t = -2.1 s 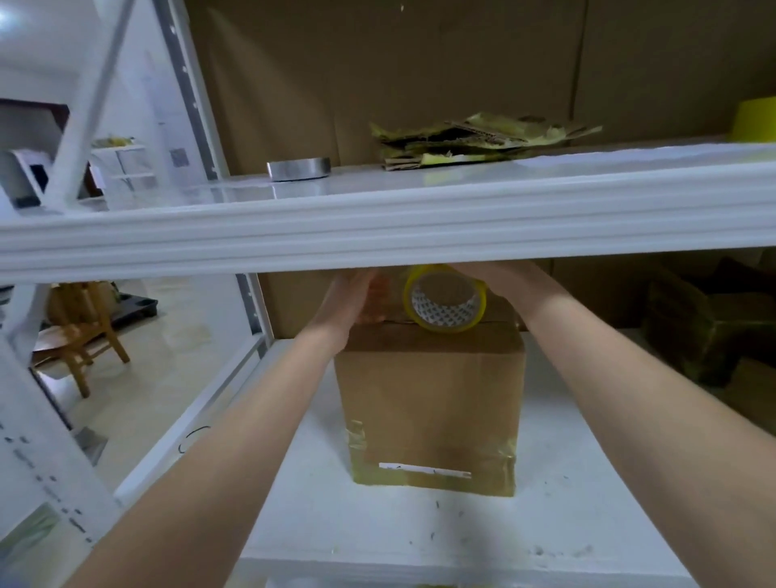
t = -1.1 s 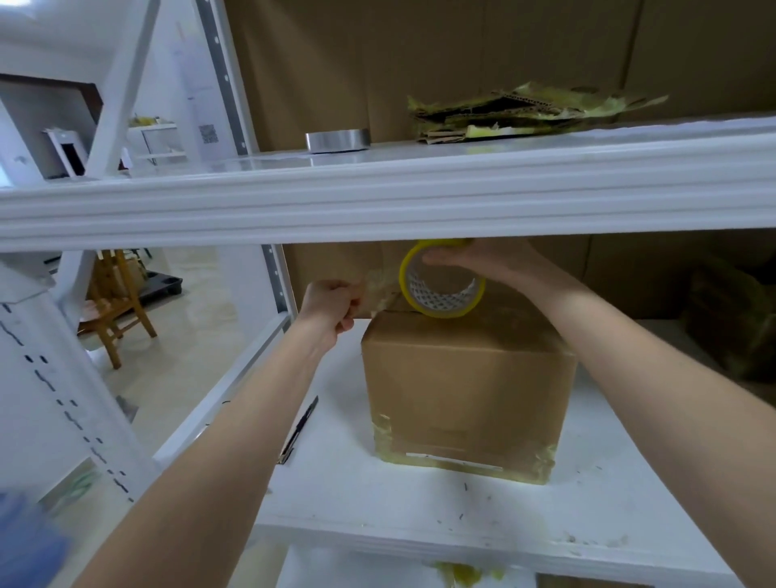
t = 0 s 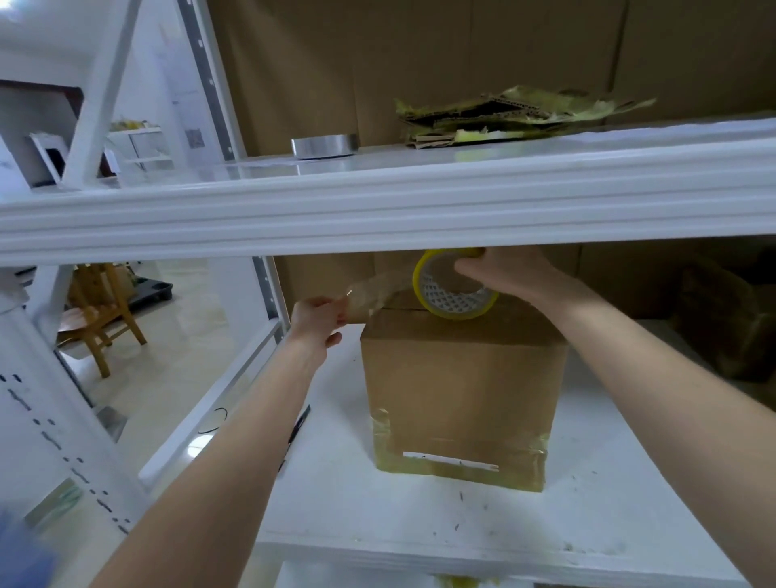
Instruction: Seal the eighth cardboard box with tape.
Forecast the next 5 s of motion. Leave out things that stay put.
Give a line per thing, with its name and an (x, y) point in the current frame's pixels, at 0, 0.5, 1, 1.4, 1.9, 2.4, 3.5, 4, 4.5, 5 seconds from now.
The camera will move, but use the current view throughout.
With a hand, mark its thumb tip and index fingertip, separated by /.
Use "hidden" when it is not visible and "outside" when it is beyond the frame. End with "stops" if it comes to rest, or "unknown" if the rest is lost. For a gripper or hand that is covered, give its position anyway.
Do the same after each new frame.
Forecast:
brown cardboard box: (462, 394) (462, 394) (462, 394) (463, 398) (465, 398) (468, 395) (467, 386) (483, 386) (490, 387) (484, 378)
yellow tape roll: (456, 282) (459, 282) (459, 282) (443, 282) (478, 284) (475, 281) (536, 283) (604, 285) (622, 337) (617, 343)
left hand: (349, 298)/(349, 306) (366, 319)/(371, 322) (410, 292)/(380, 267) (444, 337)/(416, 290) (443, 340)/(410, 293) (478, 335)/(433, 289) (511, 336)/(468, 285) (514, 345)/(489, 289) (522, 324)/(486, 295) (588, 347)/(560, 285)
right hand: (449, 258)/(462, 247) (466, 261)/(469, 266) (466, 262)/(464, 266) (453, 282)/(455, 265) (484, 260)/(490, 254) (482, 279)/(489, 250) (543, 277)/(546, 259) (587, 262)/(607, 235) (601, 312)/(595, 295) (632, 295)/(608, 295)

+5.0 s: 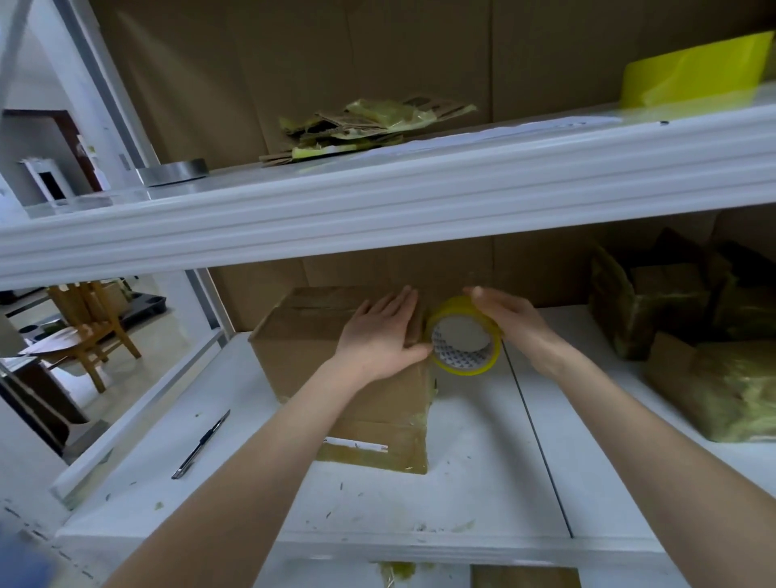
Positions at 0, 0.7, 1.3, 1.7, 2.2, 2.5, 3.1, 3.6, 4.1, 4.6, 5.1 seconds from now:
brown cardboard box: (348, 376) (351, 378) (351, 366) (349, 363) (338, 359) (338, 359) (338, 359) (338, 359) (338, 359) (351, 346) (362, 343)
yellow tape roll: (463, 336) (492, 367) (470, 379) (453, 374) (443, 369) (435, 372) (433, 372) (448, 369) (457, 361) (463, 358) (469, 371)
slim black utility knife: (201, 444) (201, 444) (201, 444) (201, 444) (201, 444) (201, 444) (257, 417) (409, 316) (419, 317) stops
left hand: (434, 341)/(417, 284) (430, 363)/(423, 295) (413, 347)/(425, 294) (409, 340)/(417, 298) (341, 343)/(325, 326) (243, 417)/(235, 399) (242, 434)/(252, 422) (396, 319)/(404, 307) (392, 323)/(411, 310) (384, 336)/(402, 327) (404, 325)/(415, 309)
right hand: (468, 291)/(461, 290) (470, 330)/(470, 336) (452, 339)/(447, 345) (439, 341)/(444, 337) (422, 330)/(432, 340) (416, 337)/(424, 339) (424, 339)/(424, 338) (434, 319)/(433, 321) (450, 315)/(438, 316) (457, 309)/(448, 311) (463, 323)/(456, 328)

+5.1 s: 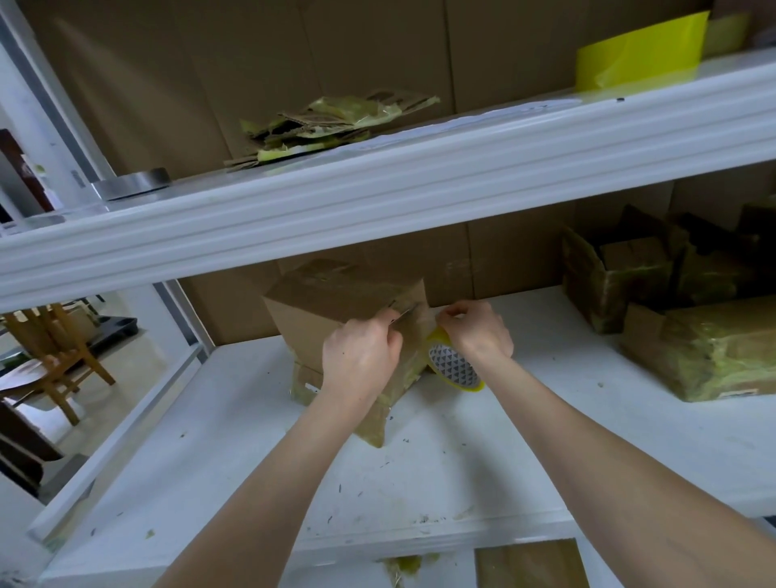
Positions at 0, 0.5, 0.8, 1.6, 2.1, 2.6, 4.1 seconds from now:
yellow tape roll: (456, 360) (467, 365) (488, 371) (521, 388) (539, 386) (544, 369) (505, 413)
slim black utility knife: (401, 314) (408, 328) (428, 366) hidden hidden hidden (392, 416)
left hand: (388, 321)/(397, 303) (392, 333)/(406, 323) (412, 374)/(418, 361) (496, 347)/(493, 334) (508, 346)/(516, 341) (517, 350)/(502, 356) (357, 279)/(357, 267)
right hand: (446, 313)/(439, 319) (455, 319)/(448, 325) (479, 323)/(475, 325) (509, 344)/(502, 344) (532, 357)/(534, 331) (536, 367)/(534, 339) (377, 281)/(418, 261)

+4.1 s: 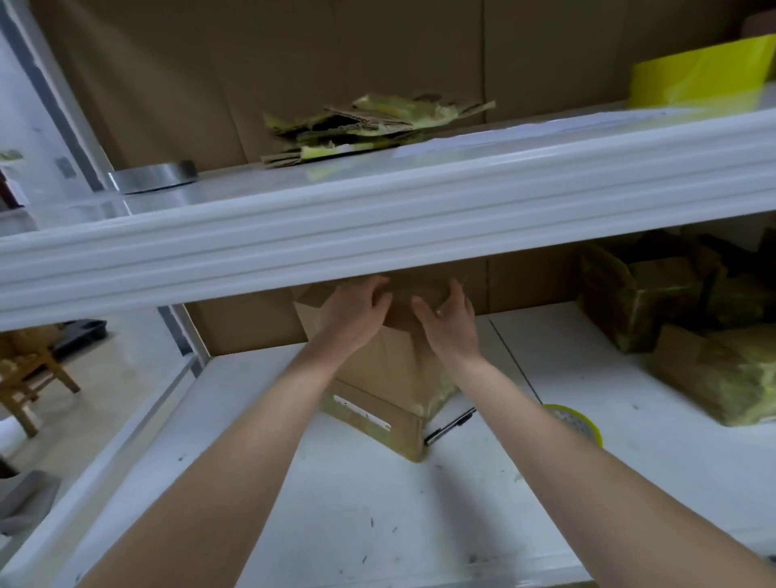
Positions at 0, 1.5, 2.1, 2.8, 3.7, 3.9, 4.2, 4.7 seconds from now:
brown cardboard box: (388, 364) (337, 379) (337, 388) (365, 362) (356, 358) (358, 358) (350, 359) (350, 364)
slim black utility knife: (450, 427) (450, 427) (450, 427) (450, 427) (404, 502) (359, 496) (213, 483) (192, 504)
left hand: (392, 290)/(389, 277) (323, 328)/(326, 315) (302, 328)/(317, 315) (338, 348)/(324, 304) (374, 471)/(380, 469) (332, 491)/(334, 489) (195, 510)/(198, 505) (293, 360)/(286, 340)
right hand: (415, 294)/(454, 273) (394, 292)/(398, 291) (385, 341)/(400, 301) (413, 329)/(405, 297) (367, 342)/(370, 308) (372, 335)/(375, 313) (365, 340)/(364, 316) (385, 342)/(418, 312)

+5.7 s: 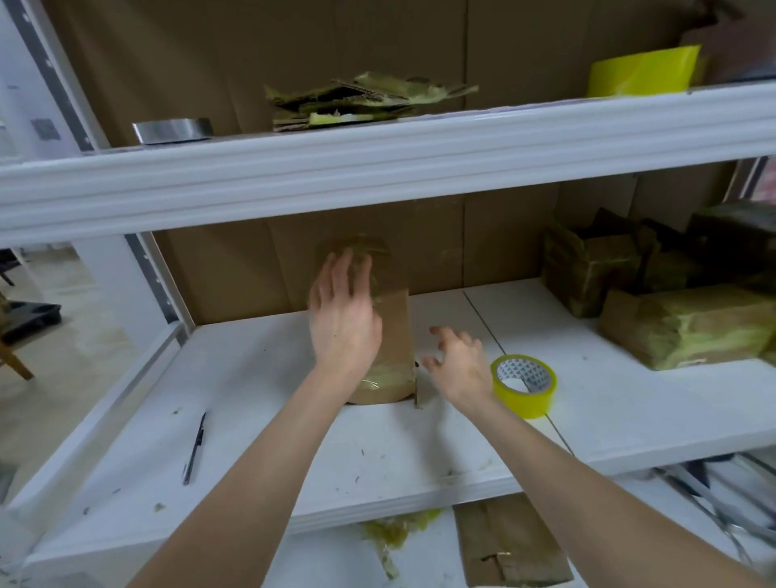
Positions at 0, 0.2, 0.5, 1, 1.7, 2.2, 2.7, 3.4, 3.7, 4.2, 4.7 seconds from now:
brown cardboard box: (367, 327) (357, 323) (350, 322) (351, 320) (351, 320) (351, 320) (351, 320) (351, 320) (351, 320) (334, 321) (335, 321)
yellow tape roll: (523, 386) (523, 386) (526, 379) (491, 372) (471, 364) (441, 343) (449, 302) (423, 290) (418, 291) (401, 305) (403, 310)
left hand: (359, 317)/(359, 267) (387, 322)/(380, 283) (372, 317)/(370, 282) (466, 356)/(441, 317) (419, 334)/(426, 346) (310, 310)/(320, 319) (238, 307)/(248, 314) (268, 300)/(273, 312) (287, 292)/(298, 306) (278, 305)/(269, 304) (299, 311)/(267, 286)
right hand: (424, 350)/(431, 323) (457, 368)/(469, 338) (508, 403)/(503, 384) (474, 368)/(469, 366) (449, 353)/(450, 360) (427, 335)/(451, 347) (429, 289)/(442, 294) (416, 275)/(426, 278) (399, 279)/(416, 289) (380, 288)/(402, 306) (383, 289)/(407, 309)

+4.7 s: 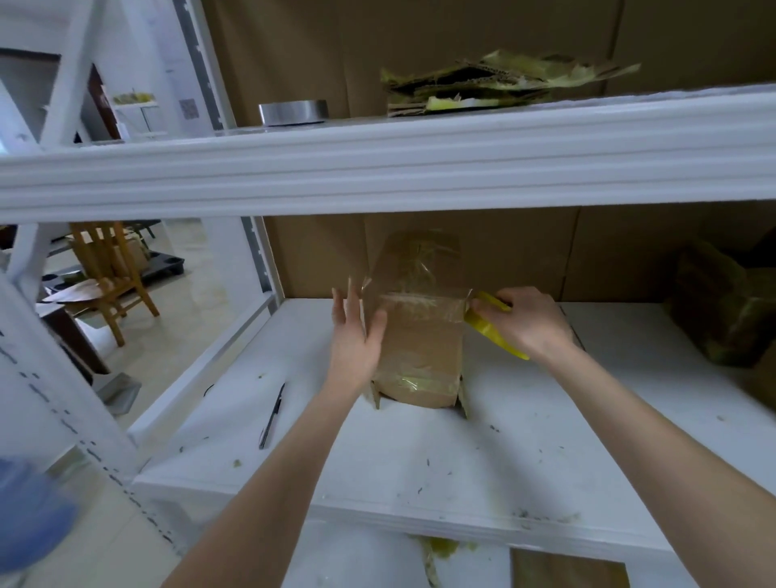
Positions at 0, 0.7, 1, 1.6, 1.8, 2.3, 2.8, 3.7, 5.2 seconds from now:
brown cardboard box: (417, 323) (407, 324) (410, 321) (414, 318) (417, 320) (420, 325) (432, 327) (439, 330) (433, 320)
yellow tape roll: (497, 325) (483, 330) (484, 337) (509, 324) (524, 315) (551, 337) (556, 373) (554, 373) (562, 374)
slim black utility knife: (273, 415) (286, 366) (446, 287) (457, 280) (469, 283) (480, 304) (498, 317) (515, 335) (459, 422)
left hand: (383, 306)/(354, 275) (274, 393)/(277, 386) (421, 309)/(427, 293) (429, 315)/(438, 303) (437, 321)/(450, 303) (444, 344)/(458, 325) (474, 334)/(486, 302) (484, 347)/(502, 327) (486, 304)/(489, 292)
right hand: (475, 297)/(500, 324) (461, 304)/(490, 329) (474, 334)/(476, 334) (496, 323)/(497, 305) (507, 311)/(513, 292) (534, 333)/(538, 322) (531, 320)/(524, 326) (530, 313)/(522, 323) (544, 318)/(534, 322)

